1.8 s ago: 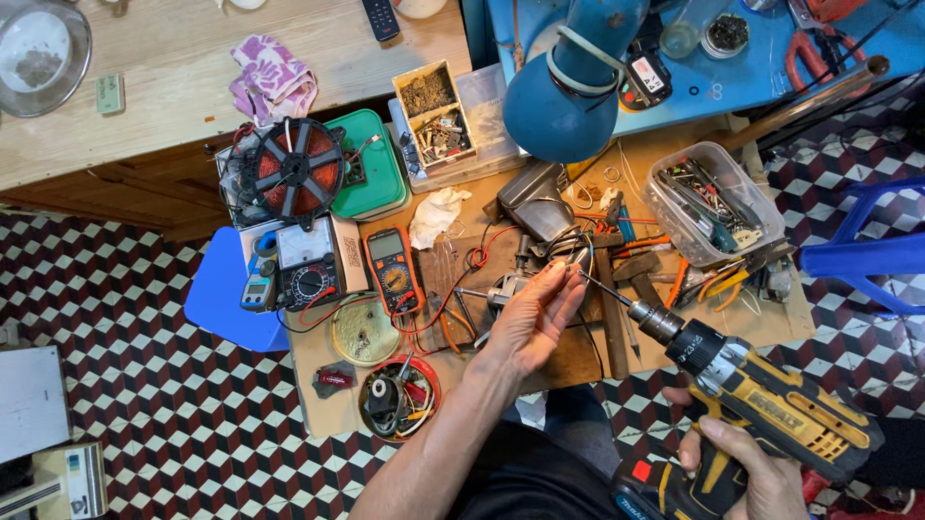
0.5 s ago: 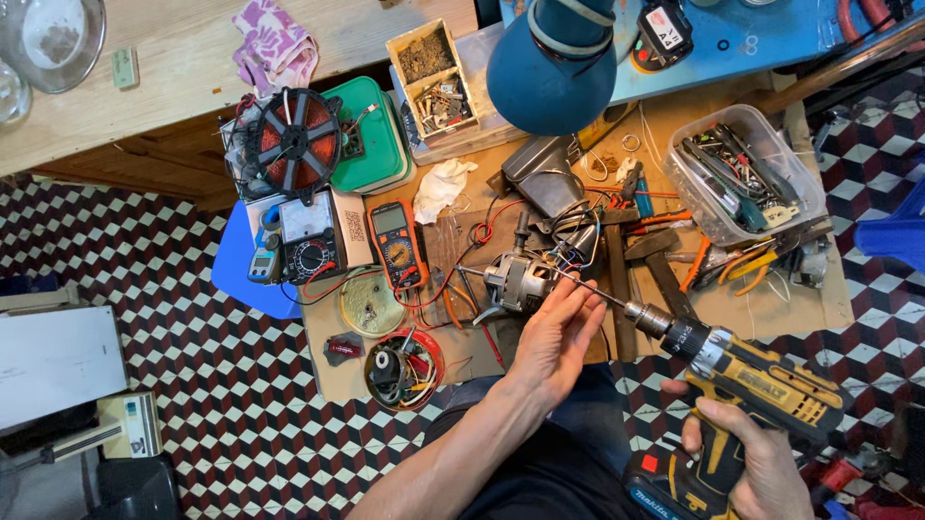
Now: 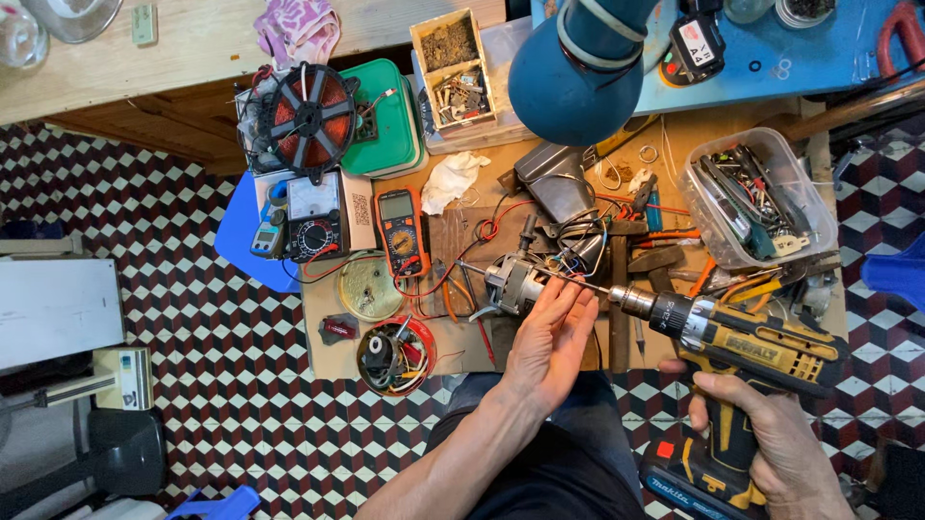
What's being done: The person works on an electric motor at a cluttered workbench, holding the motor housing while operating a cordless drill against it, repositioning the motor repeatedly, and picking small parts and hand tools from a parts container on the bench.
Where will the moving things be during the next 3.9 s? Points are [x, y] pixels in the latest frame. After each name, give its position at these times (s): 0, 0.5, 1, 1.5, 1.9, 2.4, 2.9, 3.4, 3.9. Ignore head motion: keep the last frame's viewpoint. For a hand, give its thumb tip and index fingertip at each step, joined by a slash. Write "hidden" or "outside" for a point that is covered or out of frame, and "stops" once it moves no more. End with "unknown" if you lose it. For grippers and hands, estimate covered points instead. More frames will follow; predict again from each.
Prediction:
yellow and black cordless drill: [741, 347] [749, 343] [753, 345] [749, 344] [738, 343] [725, 343] [733, 335] [727, 332] [725, 329]
left hand: [566, 290]/[569, 271] [566, 295]/[568, 274] [566, 297]/[571, 274] [560, 295]/[564, 277] [526, 297]/[504, 262] [550, 304]/[517, 251] stops
right hand: [704, 376]/[694, 350] [711, 382]/[691, 367] [708, 376]/[691, 361] [711, 380]/[695, 362] [700, 373]/[686, 349] [695, 367]/[676, 343] [690, 364]/[680, 345] [685, 361]/[675, 344] [681, 361]/[672, 346]

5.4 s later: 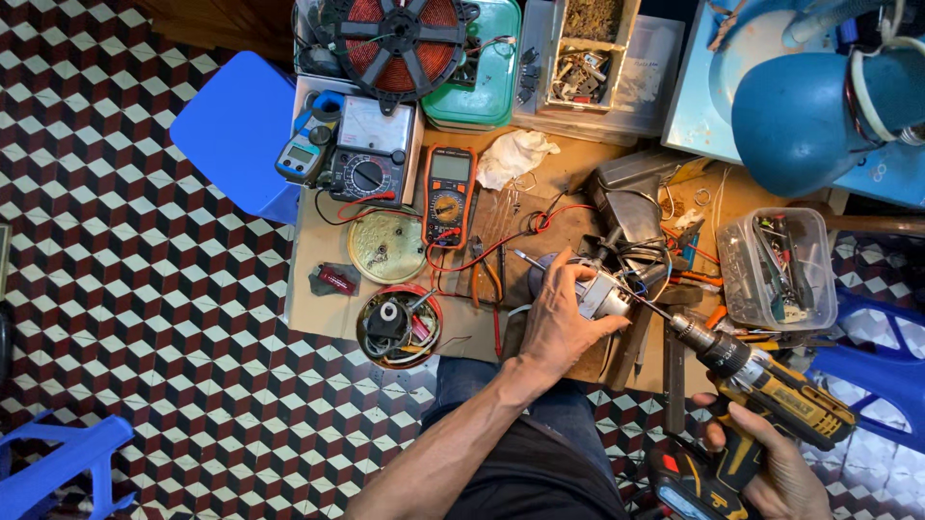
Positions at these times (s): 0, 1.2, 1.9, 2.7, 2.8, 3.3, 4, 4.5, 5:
yellow and black cordless drill: [773, 393] [688, 355] [690, 362] [679, 375] [678, 374] [687, 357] [688, 352] [724, 349] [741, 379]
silver electric motor: [596, 295] [562, 276] [559, 278] [563, 283] [561, 283] [562, 278] [566, 275] [576, 278] [580, 300]
left hand: [622, 323]/[585, 268] [557, 205]/[546, 227] [558, 213]/[542, 231] [554, 215]/[541, 230] [553, 214]/[539, 229] [552, 206]/[539, 225] [554, 202]/[542, 221] [558, 205]/[550, 204] [585, 276]/[588, 263]
right hand: [735, 411]/[714, 395] [657, 381]/[653, 364] [649, 379]/[640, 362] [642, 380]/[643, 366] [644, 379]/[645, 365] [651, 370]/[651, 360] [646, 370]/[646, 367] [678, 366]/[677, 357] [694, 389]/[685, 389]

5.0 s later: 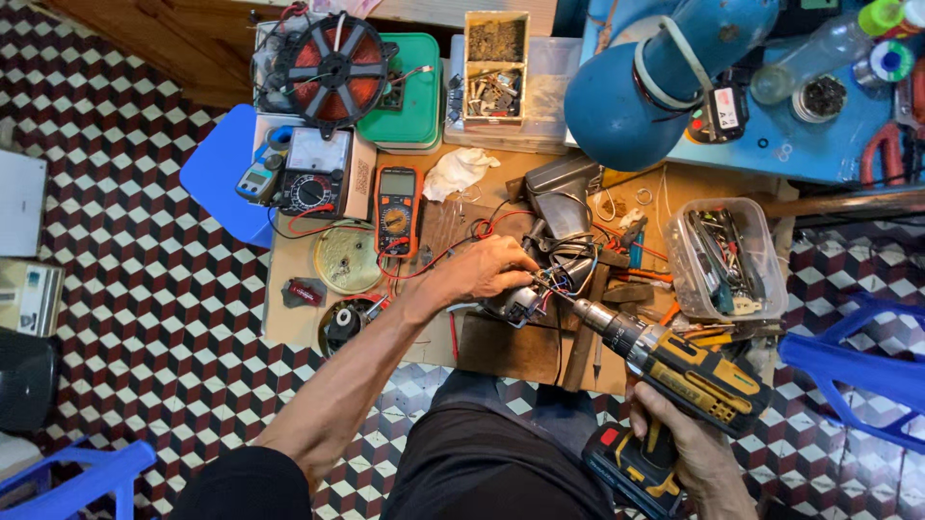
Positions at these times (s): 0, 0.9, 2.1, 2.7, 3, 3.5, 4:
yellow and black cordless drill: [687, 376] [752, 459] [659, 345] stops
green-handled utility knife: [713, 277] [713, 277] [713, 277] [690, 266] [693, 265] [694, 256] [665, 258]
left hand: [530, 281]/[535, 269] [559, 311]/[561, 301] [588, 335]/[585, 332] [601, 340]/[599, 337] [609, 343]/[608, 344] [609, 342]/[607, 343] [598, 348]/[596, 347]
right hand: [641, 388]/[636, 390] [712, 446]/[705, 429] [733, 316]/[726, 315] [693, 281]/[705, 273] [684, 282]/[711, 273] [698, 285]/[715, 277] [674, 281]/[698, 267]

